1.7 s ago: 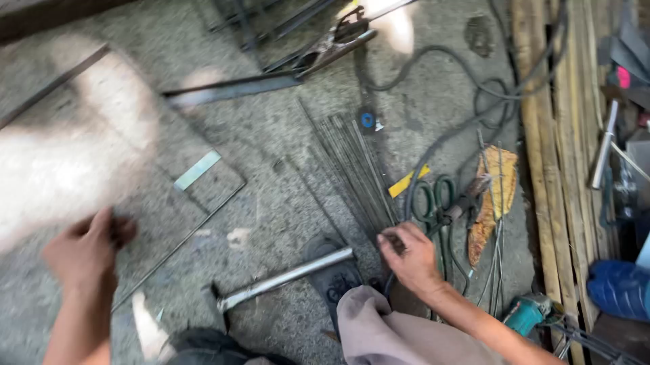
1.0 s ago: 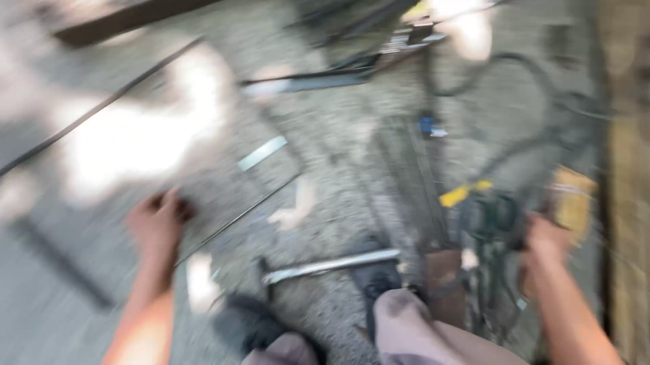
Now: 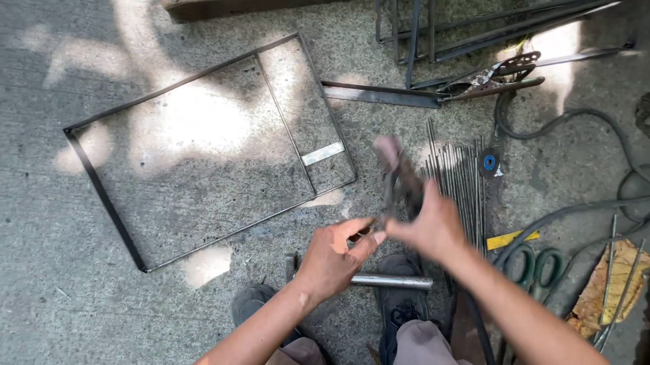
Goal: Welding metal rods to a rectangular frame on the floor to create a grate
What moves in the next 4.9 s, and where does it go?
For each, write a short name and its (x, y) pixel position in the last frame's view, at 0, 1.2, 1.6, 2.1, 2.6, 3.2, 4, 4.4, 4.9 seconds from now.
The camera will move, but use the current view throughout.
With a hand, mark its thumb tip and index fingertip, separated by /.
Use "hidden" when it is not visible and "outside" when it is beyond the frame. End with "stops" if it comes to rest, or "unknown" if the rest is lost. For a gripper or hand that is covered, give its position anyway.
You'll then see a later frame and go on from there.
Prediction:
welding electrode holder: (405, 185) (403, 136) (389, 153) (367, 188) (361, 203) (402, 187) (396, 188) (392, 193) (377, 217)
left hand: (380, 238)/(377, 222) (267, 180)/(266, 179) (276, 136)/(273, 146) (287, 136)/(282, 140) (280, 134)/(276, 137) (236, 110)/(196, 76) (228, 114)/(197, 82) (225, 101)/(237, 115) (293, 142)/(284, 147)
right hand: (389, 218)/(417, 193) (384, 162)/(417, 143) (367, 190)/(399, 162) (357, 232)/(381, 195) (352, 242)/(375, 206) (391, 224)/(408, 201) (387, 226)/(405, 198) (383, 231)/(399, 204) (368, 256)/(390, 220)

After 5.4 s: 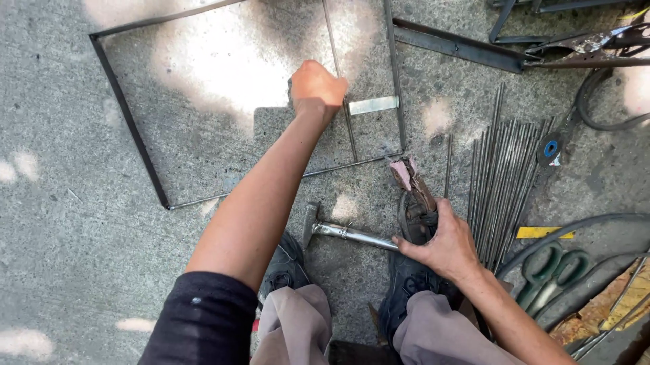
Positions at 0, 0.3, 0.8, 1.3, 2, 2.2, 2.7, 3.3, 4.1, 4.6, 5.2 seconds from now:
welding electrode holder: (418, 203) (419, 204) (405, 212) (390, 213) (385, 209) (384, 209) (383, 208) (382, 211) (527, 198) (537, 191) (499, 183)
thin metal rod: (339, 76) (336, 80) (336, 83) (336, 86) (339, 88) (338, 88) (340, 88) (337, 91) (344, 77) stops
thin metal rod: (448, 182) (448, 182) (448, 182) (448, 182) (448, 182) (448, 182) (448, 182) (448, 182) (448, 182) (463, 205) (289, 89)
left hand: (340, 85)/(328, 85) (344, 103)/(339, 113) (344, 99)/(333, 105) (332, 100)/(330, 101) (331, 101)/(331, 100) (329, 101)/(330, 101) (330, 105)/(335, 104) (325, 105)/(323, 97) (395, 97)/(377, 110) (445, 184)/(440, 189) (282, 64)/(285, 65)
right hand: (397, 243)/(425, 206) (398, 245)/(425, 210) (387, 249)/(415, 215) (380, 241)/(410, 208) (377, 236)/(406, 208) (376, 234)/(406, 199) (378, 234)/(405, 204) (376, 239)/(405, 204) (484, 219)/(531, 206) (490, 216)/(529, 206) (464, 211)/(492, 195)

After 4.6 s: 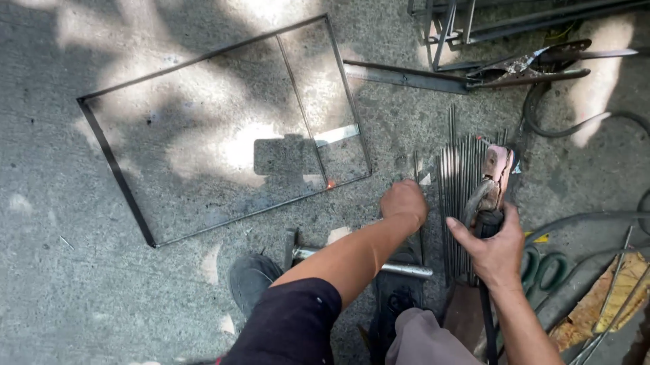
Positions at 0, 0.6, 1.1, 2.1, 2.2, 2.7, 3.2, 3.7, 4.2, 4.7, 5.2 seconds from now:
welding electrode holder: (491, 196) (452, 191) (445, 197) (434, 195) (435, 195) (418, 201) (370, 216) (326, 228) (318, 233) stops
small flat metal spacer strip: (336, 135) (336, 135) (336, 135) (287, 148) (286, 147) stops
thin metal rod: (418, 215) (255, 116) (264, 120) (250, 121) (250, 121) (260, 119) (254, 121) (254, 123) (256, 126) stops
left hand: (412, 196)/(409, 201) (243, 98)/(246, 100) (252, 125)/(256, 119) (267, 152)/(264, 150) (264, 149)/(258, 147) (260, 126)/(252, 129) (250, 132)/(246, 128) (249, 133)/(250, 129) stops
right hand: (450, 223)/(487, 210) (423, 220)/(448, 203) (417, 227)/(440, 212) (401, 228)/(434, 206) (401, 228)/(433, 207) (387, 235)/(417, 209) (354, 259)/(382, 216) (333, 257)/(348, 222) (326, 256)/(332, 220) stops

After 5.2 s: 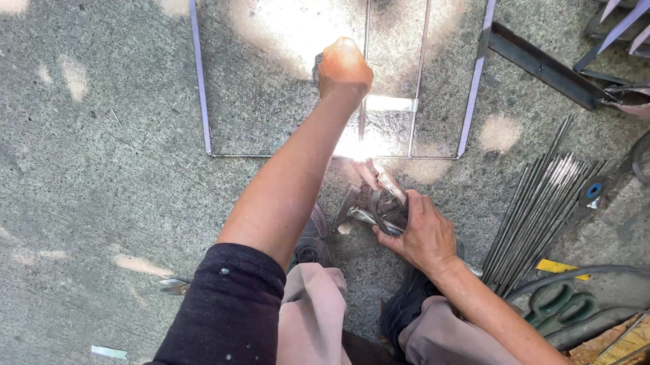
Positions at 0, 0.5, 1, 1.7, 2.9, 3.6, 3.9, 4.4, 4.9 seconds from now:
welding electrode holder: (387, 201) (387, 201) (387, 199) (631, 223) outside (568, 184) (545, 188) (536, 188) (528, 188)
small flat metal spacer strip: (391, 103) (391, 103) (391, 103) (391, 103) (391, 103) (391, 103) (391, 103) (366, 93) (332, 95)
thin metal rod: hidden hidden hidden hidden (459, 155) (305, 56) (312, 57) (306, 56) (303, 61)
left hand: (352, 72)/(356, 66) (349, 73)/(356, 68) (348, 70)/(355, 60) (499, 234)/(501, 232) (497, 192)/(486, 173) (304, 83)/(305, 75) (315, 76)/(315, 77) (332, 84)/(330, 93) (301, 71)/(287, 79)
right hand: (381, 228)/(410, 192) (377, 227)/(408, 193) (379, 228)/(410, 192) (561, 233)/(618, 237) outside/(646, 263) (511, 213)/(553, 201) (492, 218)/(535, 198) (486, 220)/(524, 204) (480, 220)/(514, 202)

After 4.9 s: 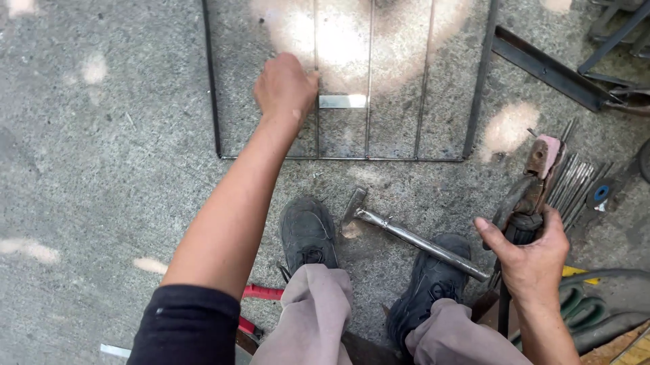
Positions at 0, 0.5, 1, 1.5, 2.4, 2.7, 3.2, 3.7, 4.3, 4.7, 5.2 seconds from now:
welding electrode holder: (531, 195) (509, 193) (503, 194) (500, 192) (491, 196) (491, 195) (479, 197) (462, 200) (369, 195) (359, 194) (359, 191)
thin metal rod: (316, 69) (322, 68) (317, 71) (319, 72) (321, 67) (321, 67) (316, 72) (322, 71) (327, 77) (326, 82) (326, 84)
left hand: (313, 78)/(300, 85) (322, 77)/(315, 77) (324, 108)/(309, 97) (316, 138)/(306, 132) (320, 101)/(318, 100) (320, 101)/(318, 104) (309, 84)/(305, 84) (310, 80)/(310, 80) (310, 78)/(316, 73) (311, 72)/(316, 72) (310, 70)/(317, 72)
right hand: (485, 225)/(518, 208) (467, 227)/(499, 210) (460, 229)/(495, 206) (458, 228)/(493, 206) (452, 233)/(487, 207) (453, 232)/(484, 208) (444, 235)/(472, 210) (430, 240)/(460, 212) (357, 235)/(382, 198) (350, 232)/(371, 201) (349, 229)/(370, 197)

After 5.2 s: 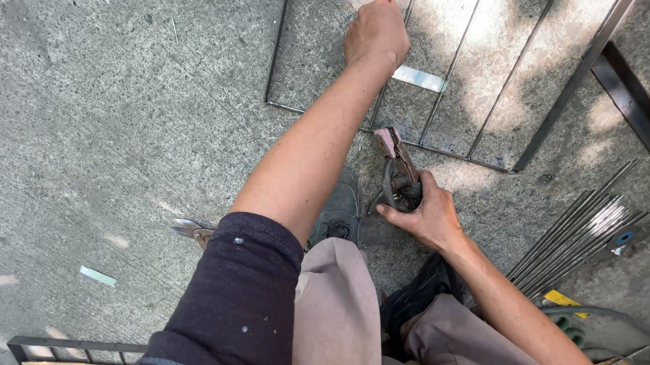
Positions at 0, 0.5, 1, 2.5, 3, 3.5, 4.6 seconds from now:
welding electrode holder: (401, 174) (399, 172) (398, 173) (644, 265) outside outside outside
thin metal rod: (397, 49) (397, 49) (397, 50) (407, 27) stops
thin metal rod: hidden hidden hidden hidden (552, 246) (530, 239) (549, 240)
left hand: (386, 28)/(391, 32) (385, 26)/(391, 36) (385, 28)/(391, 35) (525, 191)/(525, 189) (519, 254)/(519, 251) (524, 254)/(521, 248) (448, 59)/(450, 57)
right hand: (383, 211)/(410, 183) (381, 211)/(406, 184) (381, 209)/(409, 183) (612, 294)/(613, 262) outside outside (642, 287)/(643, 238)

